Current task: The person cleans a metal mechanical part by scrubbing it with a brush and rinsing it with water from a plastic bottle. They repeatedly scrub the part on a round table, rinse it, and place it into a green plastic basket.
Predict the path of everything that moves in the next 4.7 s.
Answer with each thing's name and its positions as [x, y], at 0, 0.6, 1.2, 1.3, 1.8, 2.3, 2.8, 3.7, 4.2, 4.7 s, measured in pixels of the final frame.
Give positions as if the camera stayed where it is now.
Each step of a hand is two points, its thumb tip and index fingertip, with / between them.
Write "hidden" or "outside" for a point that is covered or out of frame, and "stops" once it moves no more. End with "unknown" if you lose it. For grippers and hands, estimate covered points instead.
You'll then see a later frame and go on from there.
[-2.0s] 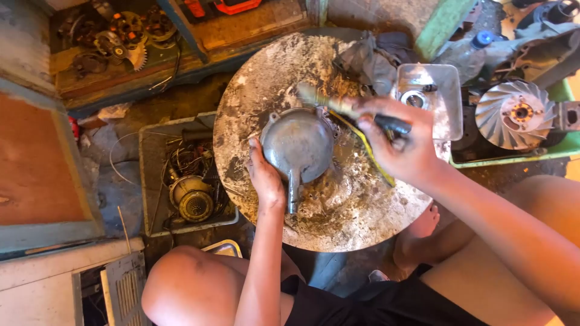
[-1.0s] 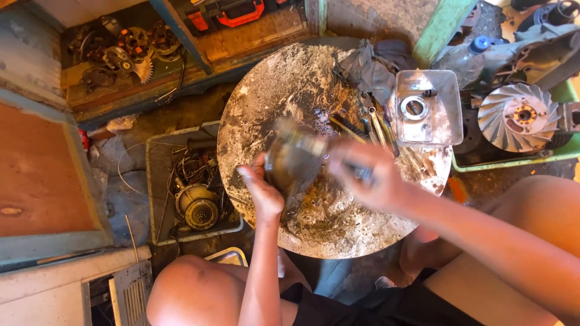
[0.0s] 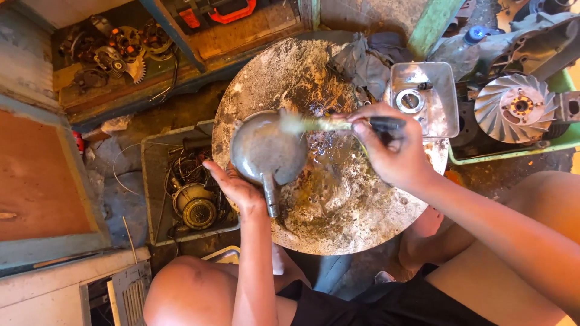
grey domed metal cover with spout: [268, 150] [259, 147] [265, 146] [260, 144] [248, 148] [272, 142] [298, 164] [262, 145] [273, 139] [309, 161]
paintbrush with black handle: [340, 123] [342, 139] [312, 178] [299, 209] [301, 206] [318, 160] [344, 107] [310, 190] [416, 76] [426, 111]
left hand: [206, 166]/[245, 139] [217, 162]/[238, 150] [219, 151]/[242, 141] [218, 151]/[236, 144] [217, 152]/[217, 150] [228, 143]/[249, 135] [231, 155]/[283, 158] [228, 155]/[253, 136] [242, 127]/[266, 119] [255, 150]/[280, 146]
right hand: [356, 125]/[349, 123] [351, 148]/[345, 148] [321, 189]/[312, 194] [304, 227]/[299, 226] [305, 230]/[296, 225] [328, 161]/[320, 160] [359, 100]/[352, 101] [320, 216]/[313, 219] [461, 67]/[437, 67] [422, 147]/[428, 124]

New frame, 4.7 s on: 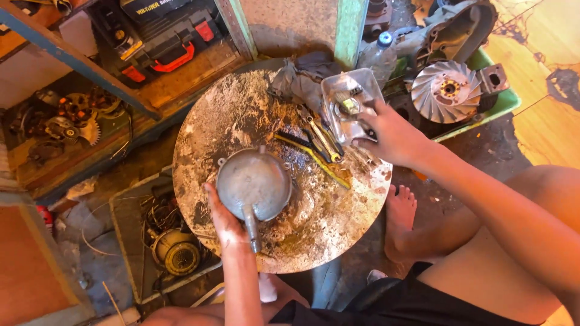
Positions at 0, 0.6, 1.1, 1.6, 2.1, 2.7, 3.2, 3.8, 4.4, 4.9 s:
grey domed metal cover with spout: [254, 185] [317, 174] [471, 45] [473, 69] [447, 76] stops
grimy domed metal cover with spout: [171, 245] [171, 245] [171, 245] [171, 245] [171, 245] [171, 245] [171, 245] [171, 245] [154, 214] hidden
small dark round metal disc: [182, 258] [182, 258] [182, 258] [182, 258] [182, 258] [182, 258] [182, 258] [182, 258] [174, 239] [168, 226]
left hand: [203, 186]/[231, 175] [264, 170]/[281, 172] [264, 170]/[272, 164] [452, 73]/[440, 79] [420, 109]/[415, 105] [416, 114]/[405, 111] [442, 42]/[454, 37] [149, 221]/[151, 223] [156, 217]/[153, 219] [161, 244]/[162, 241]
right hand: [358, 146]/[358, 125] [332, 160]/[327, 157] outside/[486, 14] [498, 59]/[490, 72] [453, 78]/[464, 81] [466, 95]/[473, 93] [547, 55]/[542, 56] [138, 222]/[144, 210] [148, 230]/[159, 220] [151, 232]/[161, 227]

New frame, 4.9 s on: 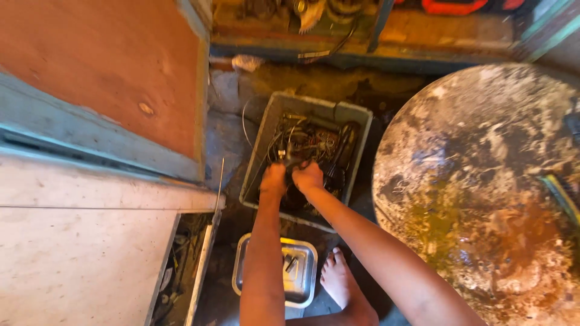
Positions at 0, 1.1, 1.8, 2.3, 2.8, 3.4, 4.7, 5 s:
grimy domed metal cover with spout: hidden [307, 186] [328, 180] [283, 166] [295, 154] [512, 142] [538, 213] [526, 199]
small dark round metal disc: [295, 167] [271, 259] [271, 259] [271, 259] [271, 259] hidden hidden hidden
left hand: [279, 178]/[280, 175] [267, 184]/[260, 193] [284, 161]/[305, 155] [278, 176]/[282, 172] [275, 142]/[261, 140] [505, 98]/[467, 85] [527, 212]/[499, 179] [505, 199]/[474, 168]
right hand: [296, 169]/[302, 168] outside/[543, 303] [565, 314]/[530, 294] [450, 282]/[431, 272] [310, 133]/[305, 138] outside outside outside/[579, 177]

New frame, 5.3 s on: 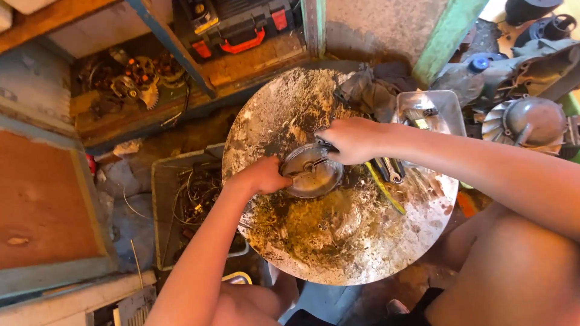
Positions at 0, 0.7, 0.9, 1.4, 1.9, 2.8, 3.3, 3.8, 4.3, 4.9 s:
grimy domed metal cover with spout: [311, 170] [310, 175] [304, 161] [309, 170] [312, 181] [312, 182] [311, 184] [313, 182] stops
clear plastic bottle with blue cap: [462, 83] [462, 83] [462, 83] [462, 83] [462, 83] [462, 83] [458, 87] [533, 59] [501, 96] [442, 119]
left hand: [299, 185]/[279, 168] [299, 189]/[278, 179] [290, 180]/[275, 176] [290, 196]/[279, 179] [284, 200]/[282, 191] [285, 206]/[279, 185] [291, 200]/[277, 196] [285, 199]/[276, 191] [284, 198]/[282, 195] [285, 183]/[279, 175]
right hand: [331, 157]/[330, 149] [328, 159]/[310, 136] [331, 149]/[304, 128] [344, 166]/[316, 153] [356, 183]/[336, 179] [503, 92]/[516, 90] [440, 107]/[472, 85] [517, 60]/outside [418, 144]/[349, 134] [352, 163]/[331, 163]

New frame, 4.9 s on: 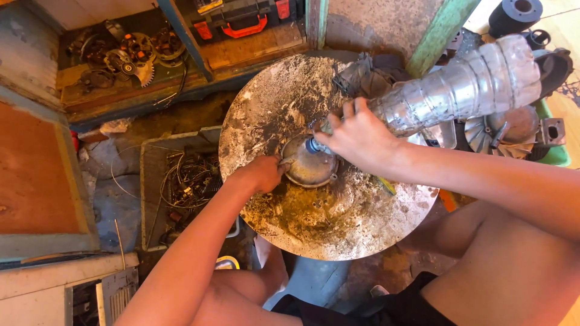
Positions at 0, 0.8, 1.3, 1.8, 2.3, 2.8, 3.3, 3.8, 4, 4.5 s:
grimy domed metal cover with spout: [310, 160] [285, 108] [298, 103] [292, 109] [298, 146] [298, 155] [297, 158] [294, 161] stops
clear plastic bottle with blue cap: [440, 95] [485, 105] [468, 111] [545, 89] outside [572, 85] [573, 87] stops
left hand: [283, 163]/[276, 157] [256, 136]/[256, 146] [272, 133]/[270, 147] [263, 131]/[262, 149] [266, 145]/[263, 170] [272, 150]/[259, 175] [275, 154]/[260, 179] [276, 161]/[253, 163] [276, 163]/[259, 167] [273, 172]/[258, 170]
right hand: [354, 137]/[333, 137] [409, 121]/[347, 103] [381, 103]/[344, 68] [449, 84]/[412, 56] [465, 87]/[472, 95] stops

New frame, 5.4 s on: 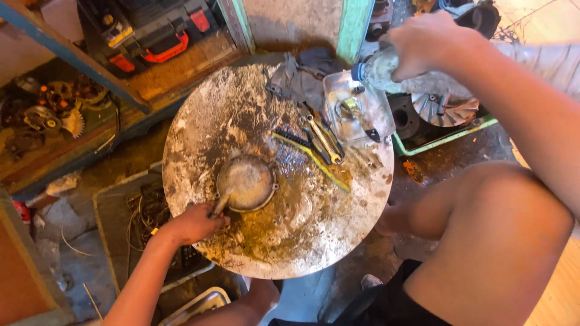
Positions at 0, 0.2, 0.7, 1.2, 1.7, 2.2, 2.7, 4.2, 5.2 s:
paintbrush with black handle: [362, 120] [362, 120] [362, 120] [362, 120] [362, 120] [352, 87] [334, 76] [273, 128] [274, 203]
clear plastic bottle with blue cap: [480, 71] [445, 91] [408, 86] [405, 102] [392, 111] stops
left hand: [229, 220]/[221, 208] [232, 215]/[222, 208] [234, 206]/[219, 208] [238, 205]/[223, 217] [228, 175]/[223, 194] [238, 182]/[214, 188] [237, 183]/[215, 172] [225, 167]/[234, 174] [222, 164]/[229, 173]
right hand: [398, 82]/[391, 47] [413, 65]/[430, 18] [392, 95]/[421, 80] [399, 123]/[436, 62] [380, 148]/[362, 106] [351, 95]/[349, 92] [329, 71]/[334, 72] [271, 134]/[267, 132] [271, 214]/[265, 215]

